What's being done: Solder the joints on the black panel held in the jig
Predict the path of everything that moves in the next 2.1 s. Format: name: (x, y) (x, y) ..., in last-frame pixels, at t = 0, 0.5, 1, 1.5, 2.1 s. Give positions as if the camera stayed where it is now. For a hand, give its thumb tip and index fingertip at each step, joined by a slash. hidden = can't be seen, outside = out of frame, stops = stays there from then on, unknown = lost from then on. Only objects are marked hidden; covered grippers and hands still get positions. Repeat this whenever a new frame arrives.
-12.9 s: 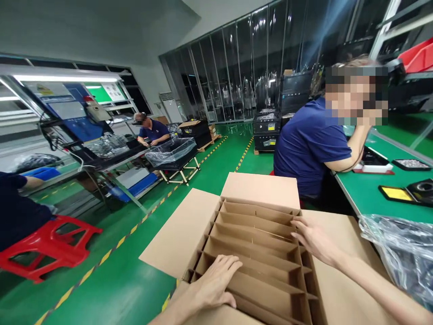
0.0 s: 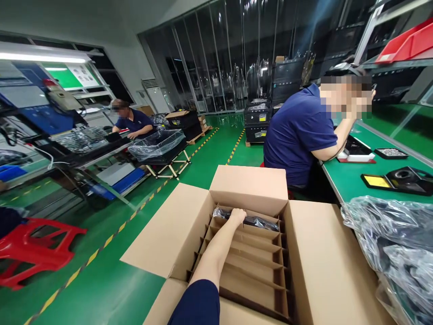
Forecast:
black plastic panel: (246, 219) (244, 200) (277, 232) outside hidden
clear plastic bag: (246, 219) (242, 200) (275, 234) outside hidden
left hand: (249, 221)/(247, 216) (245, 201)/(243, 196) (277, 230)/(280, 221) outside unknown

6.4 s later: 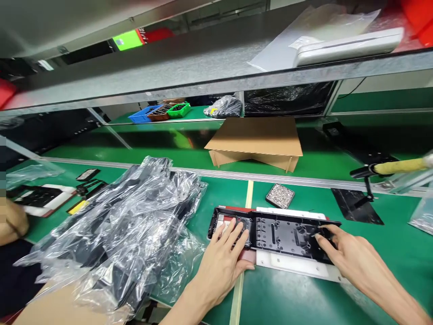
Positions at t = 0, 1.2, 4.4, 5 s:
black plastic panel: (274, 234) (262, 234) (270, 235) (270, 235)
left hand: (252, 266)/(249, 233) (246, 263)/(248, 237) (283, 248)/(279, 252) (281, 253)/(290, 246)
right hand: (319, 234)/(321, 232) (310, 236)/(311, 232) unknown

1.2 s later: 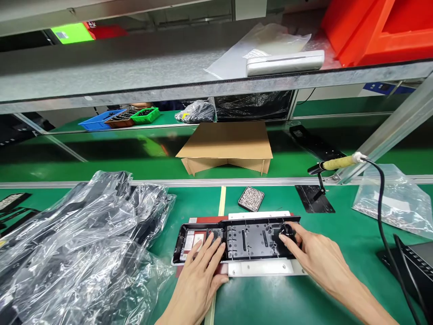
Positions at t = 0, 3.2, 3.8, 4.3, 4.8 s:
yellow-handled soldering iron: (335, 163) hidden hidden (336, 214) (282, 231)
left hand: (226, 275)/(227, 246) (260, 251)/(257, 256) (258, 257)/(266, 248) (258, 254)/(265, 245) (235, 250)/(242, 240)

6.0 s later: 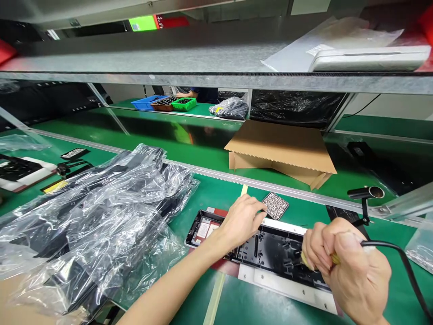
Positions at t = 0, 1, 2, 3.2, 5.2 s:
yellow-handled soldering iron: (323, 257) (326, 257) (326, 258) (321, 258) (309, 241)
left hand: (265, 214)/(267, 212) (281, 216)/(281, 222) (282, 243)/(290, 245) (267, 203)/(268, 207) (250, 255)/(253, 256)
right hand: (336, 229)/(331, 257) (343, 226)/(339, 257) (341, 227)/(337, 256) (333, 227)/(330, 258) (304, 227)/(306, 255)

